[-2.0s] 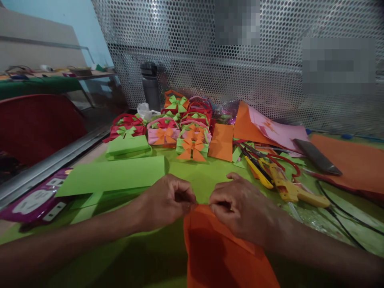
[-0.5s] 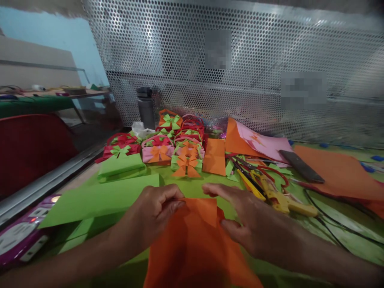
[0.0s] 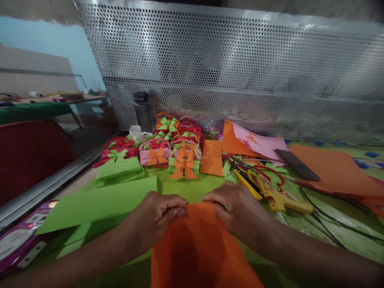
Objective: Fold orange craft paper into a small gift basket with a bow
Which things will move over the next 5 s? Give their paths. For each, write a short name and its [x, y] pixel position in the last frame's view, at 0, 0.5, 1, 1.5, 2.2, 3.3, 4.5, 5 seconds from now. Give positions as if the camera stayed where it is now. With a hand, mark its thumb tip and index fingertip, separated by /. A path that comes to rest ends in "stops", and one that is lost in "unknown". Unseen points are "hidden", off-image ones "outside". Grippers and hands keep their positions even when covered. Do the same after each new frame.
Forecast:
orange craft paper sheet: [197, 245] [201, 257] [199, 252] [202, 260] [208, 275] [214, 279] [214, 282] [216, 287]
left hand: [185, 209]/[186, 217] [196, 211]/[176, 229] [195, 238]/[194, 194] [181, 214]/[189, 217] [193, 217]/[194, 221] [194, 223]/[200, 230] [190, 236]/[195, 243] [194, 244]/[190, 257]
right hand: [218, 203]/[202, 206] [217, 213]/[205, 220] [218, 209]/[209, 218] unknown

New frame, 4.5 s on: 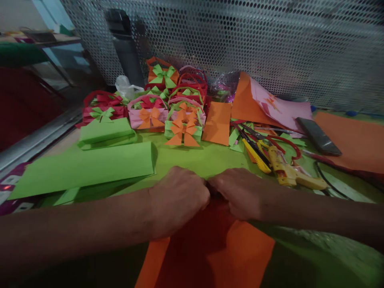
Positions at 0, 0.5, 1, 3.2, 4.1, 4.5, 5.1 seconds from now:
orange craft paper sheet: [207, 246] [209, 252] [205, 256] [227, 247] [231, 229] [231, 229] [227, 232]
left hand: [185, 204]/[190, 211] [190, 212]/[184, 225] [191, 218]/[189, 229] [193, 199]/[203, 201] unknown
right hand: [228, 200]/[221, 201] [234, 205]/[230, 207] [240, 205]/[231, 228] [230, 193]/[225, 198] [226, 171]/[238, 179] [224, 171]/[232, 178] [221, 182]/[228, 189]

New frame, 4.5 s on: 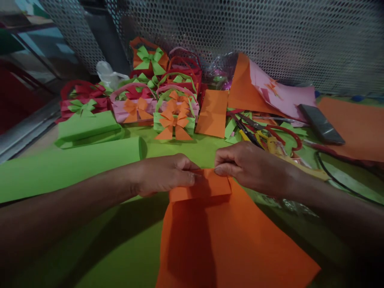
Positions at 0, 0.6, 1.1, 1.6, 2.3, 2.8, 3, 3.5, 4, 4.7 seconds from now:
orange craft paper sheet: [222, 230] [218, 234] [214, 233] [213, 231] [211, 231] [206, 233] [208, 233] [208, 232] [204, 229] [200, 230]
left hand: [206, 184]/[202, 195] [203, 186]/[196, 195] [201, 187]/[191, 188] [208, 177]/[202, 191] [207, 180]/[193, 190] [207, 178]/[188, 184] [210, 182]/[190, 188] [212, 183]/[189, 186] [199, 180]/[189, 188] [201, 176]/[184, 182]
right hand: [217, 167]/[226, 174] [214, 179]/[221, 186] [215, 179]/[225, 185] [219, 174]/[240, 178] [218, 179]/[237, 182] [216, 179]/[231, 183] [216, 179]/[232, 183] [216, 180]/[233, 182] [214, 180]/[225, 186] [220, 174]/[225, 182]

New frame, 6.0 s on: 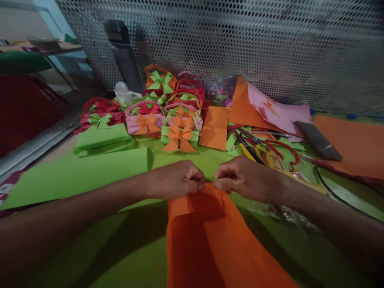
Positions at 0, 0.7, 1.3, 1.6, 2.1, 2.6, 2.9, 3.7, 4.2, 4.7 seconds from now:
orange craft paper sheet: [211, 238] [220, 241] [219, 222] [222, 228] [224, 215] [224, 214] [217, 206] [219, 192] [214, 197] [214, 205]
left hand: [200, 188]/[194, 194] [204, 187]/[197, 195] [197, 181]/[213, 173] [205, 185]/[218, 162] [195, 181]/[210, 158] [192, 169]/[203, 153] [193, 162]/[207, 142] [202, 161]/[211, 154] [207, 161]/[211, 164] [214, 171]/[217, 173]
right hand: [217, 182]/[225, 191] [216, 186]/[225, 190] [221, 173]/[235, 178] [220, 176]/[231, 185] [222, 168]/[235, 174] [221, 167]/[238, 174] [219, 165]/[233, 173] [230, 165]/[228, 171] [233, 163]/[230, 178] [232, 173]/[226, 182]

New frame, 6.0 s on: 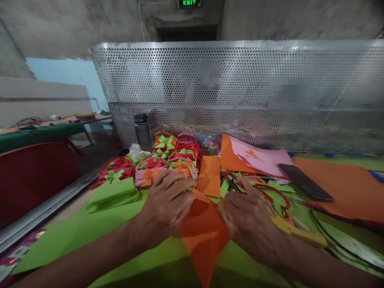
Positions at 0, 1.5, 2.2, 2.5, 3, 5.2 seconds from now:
orange craft paper sheet: [203, 232] [198, 215] [204, 213] [196, 205] [193, 193] [199, 214]
left hand: [189, 196]/[196, 200] [173, 179]/[193, 185] [191, 191]/[188, 201] [203, 200]/[201, 208] [196, 216]/[192, 226] [196, 253]/[195, 255]
right hand: [226, 206]/[226, 220] [218, 190]/[226, 199] [224, 193]/[228, 204] [216, 225]/[212, 225] [211, 228]/[210, 237] [223, 248]/[231, 258]

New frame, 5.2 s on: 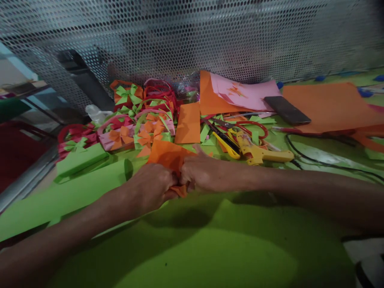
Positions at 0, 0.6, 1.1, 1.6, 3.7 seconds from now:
right hand: [195, 183]/[200, 189] [196, 186]/[195, 195] [189, 184]/[194, 193] [191, 183]/[191, 190] [189, 186]/[189, 193]

